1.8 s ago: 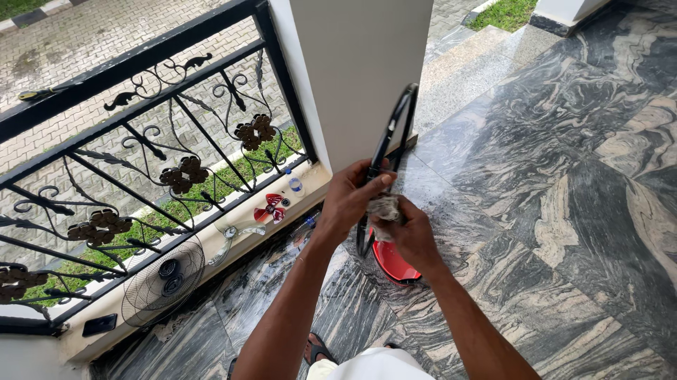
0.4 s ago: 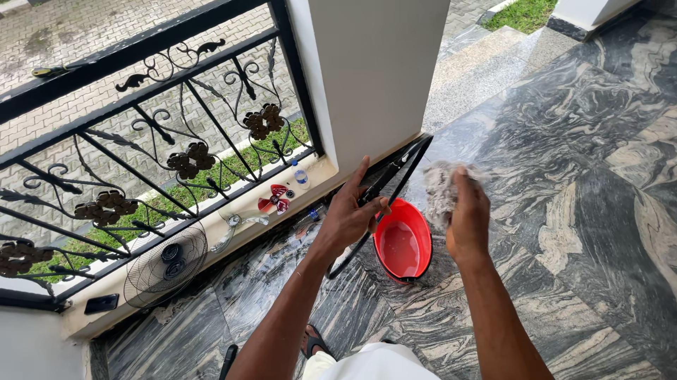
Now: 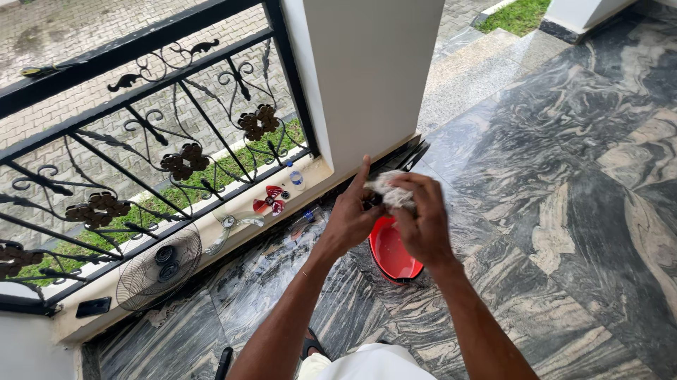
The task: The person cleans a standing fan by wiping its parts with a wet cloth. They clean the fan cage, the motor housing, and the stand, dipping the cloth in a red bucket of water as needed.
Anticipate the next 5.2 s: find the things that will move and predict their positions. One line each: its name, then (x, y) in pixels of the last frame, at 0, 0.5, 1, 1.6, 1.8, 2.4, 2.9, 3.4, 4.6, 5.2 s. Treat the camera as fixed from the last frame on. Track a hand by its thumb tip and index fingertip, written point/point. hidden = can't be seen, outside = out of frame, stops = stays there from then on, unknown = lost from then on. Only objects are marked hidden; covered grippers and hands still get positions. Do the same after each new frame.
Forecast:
black fan cage rim ring: (383, 192) (396, 206) (377, 193) (367, 219) (368, 218) (359, 207) (355, 227) (310, 250) (195, 262) (179, 279)
off-white cleaning cloth: (392, 190) (393, 203) (392, 221) (404, 203) (388, 210) (379, 205) (406, 168) (383, 230) (231, 219) (198, 225)
left hand: (387, 207)/(363, 152) (361, 177)/(372, 173) (362, 185)/(368, 175) (362, 184)/(363, 180) (364, 180)/(362, 175) (356, 185)/(363, 179) (342, 208)/(344, 203) (308, 225)/(300, 213) (182, 319)/(180, 324) (180, 312)/(178, 321)
right hand: (398, 205)/(392, 184) (395, 214)/(390, 188) (397, 227)/(389, 205) (409, 215)/(407, 189) (394, 236)/(380, 206) (385, 222)/(376, 195) (408, 177)/(405, 157) (381, 228)/(381, 215) (233, 219)/(228, 215) (194, 225)/(194, 223)

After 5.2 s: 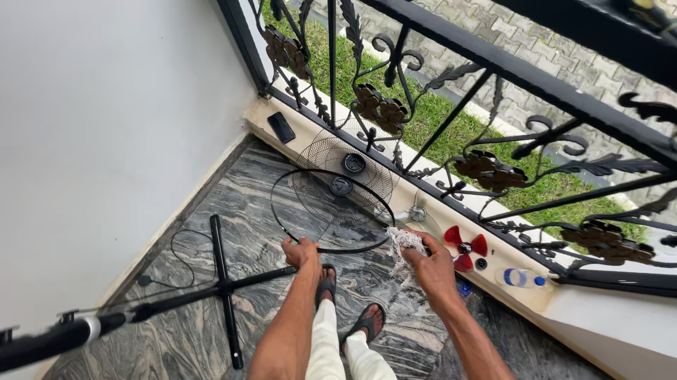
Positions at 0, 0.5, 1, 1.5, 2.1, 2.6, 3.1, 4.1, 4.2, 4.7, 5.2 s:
black fan cage rim ring: (332, 211) (338, 179) (331, 183) stops
off-white cleaning cloth: (405, 251) (383, 209) (377, 212) (416, 246) (501, 360) outside outside outside outside outside outside
left hand: (301, 236)/(293, 235) (321, 203)/(315, 208) (345, 214)/(348, 210) (401, 237)/(406, 229) (440, 326)/(438, 307) (311, 313)/(325, 304) outside outside outside outside outside
right hand: (403, 252)/(405, 237) (385, 204)/(388, 196) (387, 203)/(387, 201) (463, 244)/(442, 233) outside/(543, 362) outside outside outside outside outside outside

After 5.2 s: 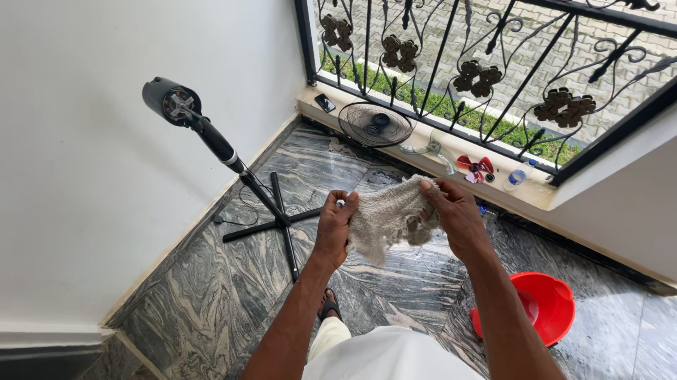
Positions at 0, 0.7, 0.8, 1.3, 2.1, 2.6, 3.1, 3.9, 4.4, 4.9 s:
off-white cleaning cloth: (391, 217) (395, 212) (405, 208) (383, 195) (506, 265) (555, 310) (517, 327) (480, 312) (477, 308) (468, 310)
left hand: (352, 196)/(348, 199) (371, 204)/(365, 190) (380, 209)/(377, 191) (384, 180)/(387, 183) (484, 270)/(483, 260) (536, 295)/(528, 279) (520, 318)/(514, 313) (476, 298)/(477, 294) (468, 298)/(469, 296) (469, 304)/(472, 297)
right hand: (426, 185)/(417, 189) (431, 185)/(428, 179) (428, 179)/(427, 169) (423, 192)/(436, 185) (550, 269)/(554, 249) (593, 329)/(604, 320) (503, 329)/(525, 325) (456, 314)/(455, 316) (481, 300)/(484, 302) (476, 306)/(473, 307)

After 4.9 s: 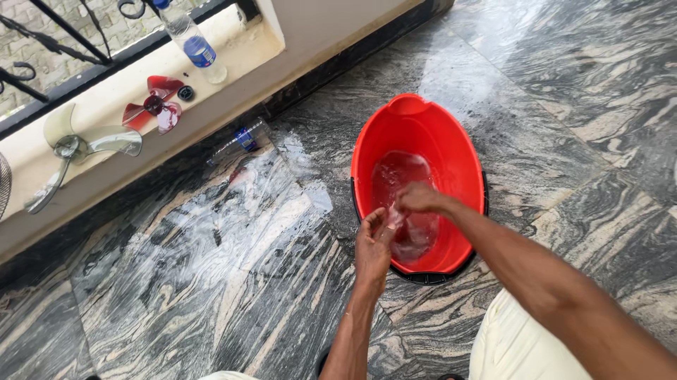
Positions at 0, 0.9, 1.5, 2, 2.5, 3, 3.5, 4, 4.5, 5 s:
off-white cleaning cloth: (400, 222) (419, 172) (386, 203) (407, 191) (410, 179) (415, 155) (419, 178) (425, 163) (415, 148) (419, 171)
left hand: (393, 228)/(383, 212) (390, 178)/(400, 176) (371, 181)/(382, 187) (395, 202)/(383, 187) (420, 202)/(401, 163) (429, 175)/(416, 144) (417, 196)/(408, 190) (421, 177)/(414, 153) (426, 149)/(431, 156) (421, 184)/(415, 180)
right hand: (399, 207)/(399, 211) (421, 171)/(427, 159) (391, 196)/(400, 206) (394, 214)/(397, 211) (415, 171)/(409, 171) (451, 153)/(449, 128) (424, 178)/(433, 172) (435, 186)/(438, 170) (463, 170)/(449, 133) (423, 169)/(424, 153)

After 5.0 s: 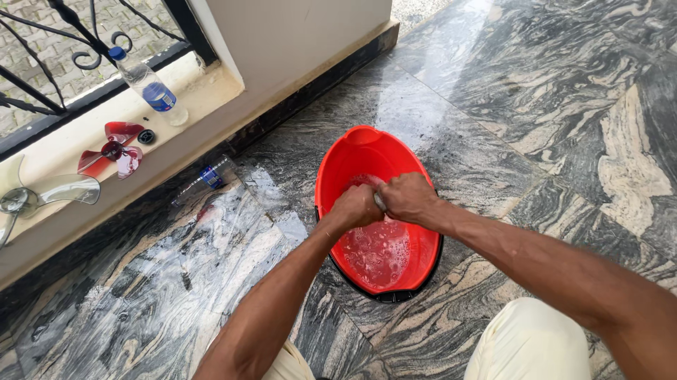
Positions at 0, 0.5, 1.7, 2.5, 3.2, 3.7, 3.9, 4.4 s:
off-white cleaning cloth: (379, 199) (384, 193) (391, 208) (399, 207) (389, 204) (390, 200) (398, 188) (452, 44)
left hand: (382, 212)/(376, 208) (375, 201)/(375, 182) (384, 205)/(381, 200) (413, 232)/(390, 228) (384, 210)/(378, 212) (380, 203)/(377, 203) (389, 190)/(386, 184) (440, 44)/(428, 31)
right hand: (381, 197)/(381, 182) (377, 215)/(384, 204) (387, 221)/(404, 223) (393, 203)/(390, 189) (394, 199)/(408, 201) (397, 202)/(407, 206) (411, 194)/(417, 195) (488, 50)/(489, 65)

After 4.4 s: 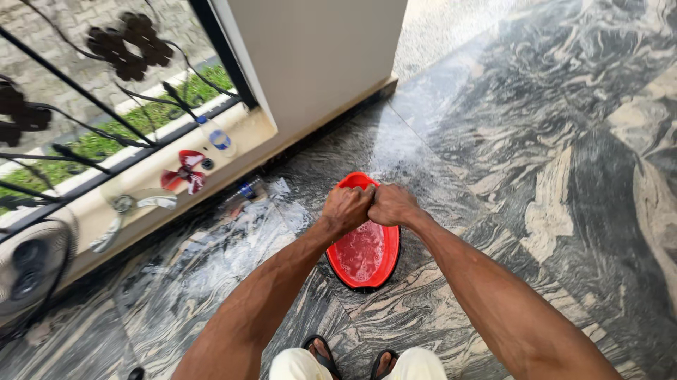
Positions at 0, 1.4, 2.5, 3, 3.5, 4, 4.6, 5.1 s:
off-white cleaning cloth: (371, 203) (332, 215) hidden hidden hidden hidden hidden hidden
left hand: (367, 202)/(364, 195) (350, 267)/(301, 236) unknown
right hand: (380, 211)/(385, 211) (338, 208)/(327, 191) unknown

